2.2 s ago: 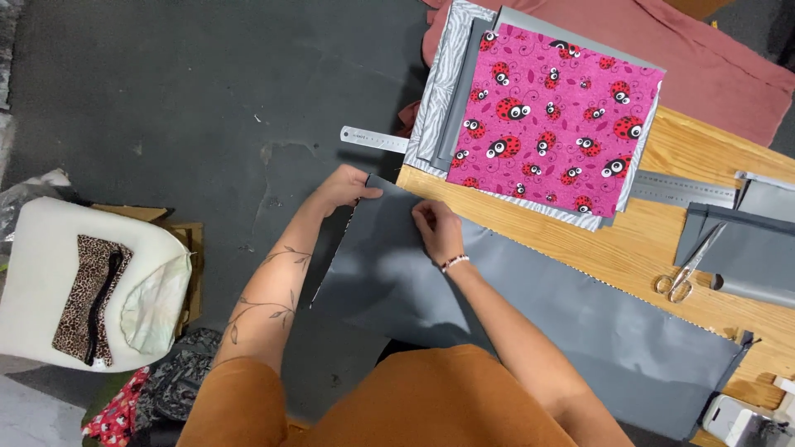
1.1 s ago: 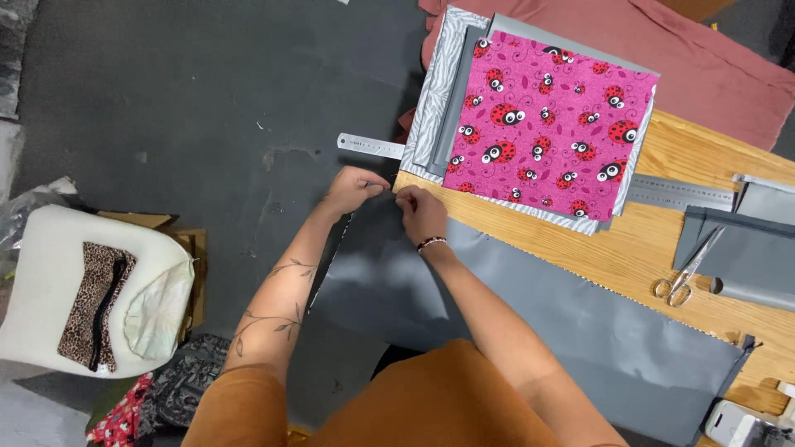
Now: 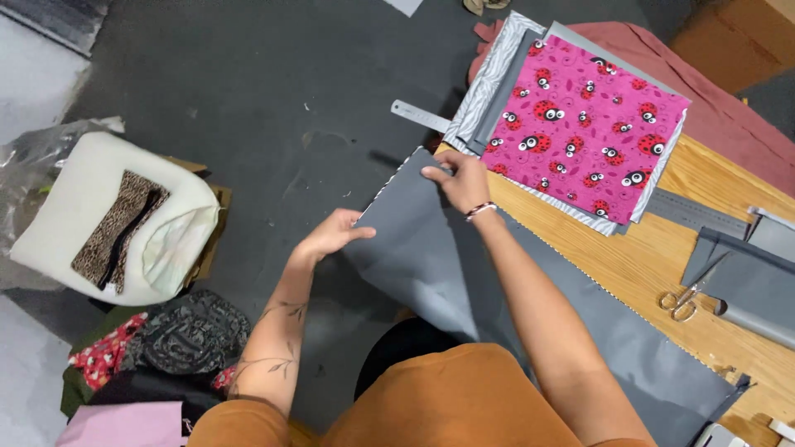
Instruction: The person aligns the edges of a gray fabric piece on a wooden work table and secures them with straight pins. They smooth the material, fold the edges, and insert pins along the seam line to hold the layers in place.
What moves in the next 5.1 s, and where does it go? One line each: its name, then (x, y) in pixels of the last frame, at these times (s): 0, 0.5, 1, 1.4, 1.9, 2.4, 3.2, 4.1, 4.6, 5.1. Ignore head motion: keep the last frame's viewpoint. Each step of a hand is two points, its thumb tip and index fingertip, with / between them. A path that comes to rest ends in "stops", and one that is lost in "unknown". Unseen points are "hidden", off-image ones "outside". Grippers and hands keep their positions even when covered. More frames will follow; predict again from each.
large gray fabric piece with patterned lining: (522, 304) (505, 285) (470, 266) (466, 261) (468, 262) (458, 273) (509, 299) (525, 302) stops
left hand: (376, 234)/(377, 230) (433, 216)/(436, 203) (479, 201)/(476, 185) (538, 246)/(551, 212) (529, 276)/(549, 236) (498, 288)/(507, 250) (579, 345)/(609, 311) (577, 344)/(603, 293) (586, 304)/(598, 275) (583, 293)/(582, 284)
right hand: (422, 170)/(432, 158) (533, 171)/(542, 163) (569, 197)/(578, 192) (566, 205)/(582, 193) (542, 242)/(547, 224) (526, 264)/(552, 238) (614, 338)/(648, 330) (606, 296)/(677, 316) (612, 294)/(679, 318) (620, 305)/(660, 311)

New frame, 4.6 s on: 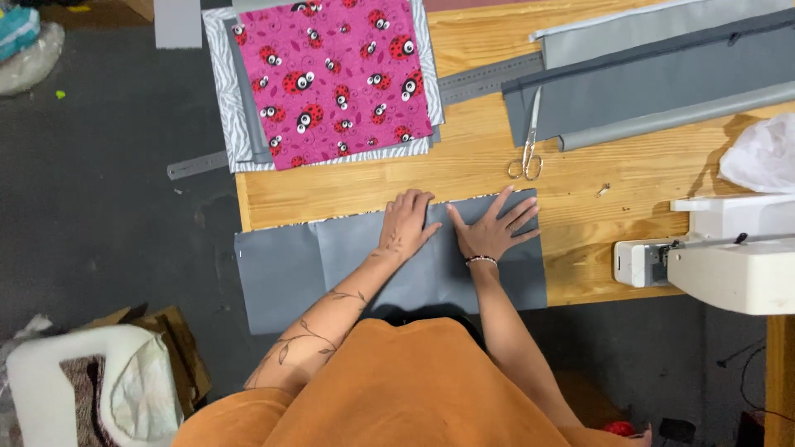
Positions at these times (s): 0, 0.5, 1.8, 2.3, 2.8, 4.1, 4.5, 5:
left hand: (439, 227)/(432, 196) (435, 217)/(432, 209) (379, 266)/(377, 230) (369, 264)/(356, 224) (399, 250)/(391, 218) (421, 207)/(419, 202) (424, 208)/(423, 204) (424, 207)/(430, 205)
right hand: (448, 206)/(511, 188) (465, 209)/(493, 193) (498, 222)/(500, 223) (502, 217)/(505, 216) (502, 211)/(506, 208) (447, 209)/(444, 205) (445, 208)/(443, 203) (441, 204)/(439, 204)

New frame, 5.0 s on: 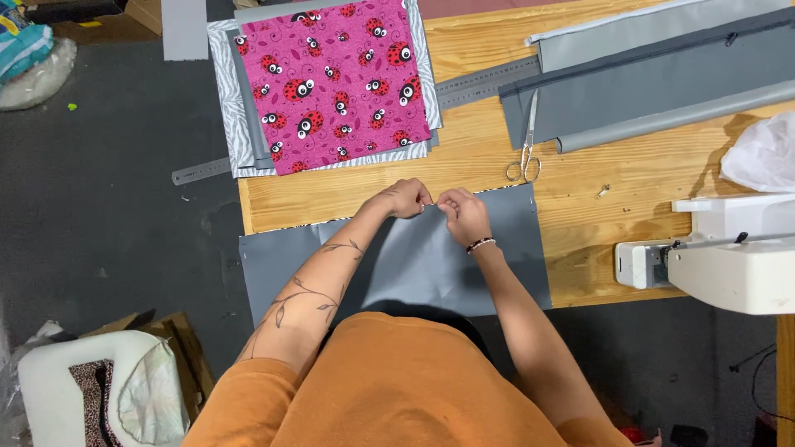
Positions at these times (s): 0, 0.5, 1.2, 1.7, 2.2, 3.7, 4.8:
large gray fabric piece with patterned lining: (397, 260) (397, 259) (391, 261) (401, 262) (415, 193) (368, 283) (390, 262)
left hand: (424, 209)/(431, 206) (422, 207)/(430, 208) (382, 231)/(381, 212) (342, 227)/(338, 204) unknown
right hand: (441, 205)/(440, 205) (438, 207)/(447, 192) (514, 222)/(543, 211) (539, 206)/(563, 214) (588, 35)/(601, 35) (595, 244)/(602, 246) (564, 298)/(563, 299)

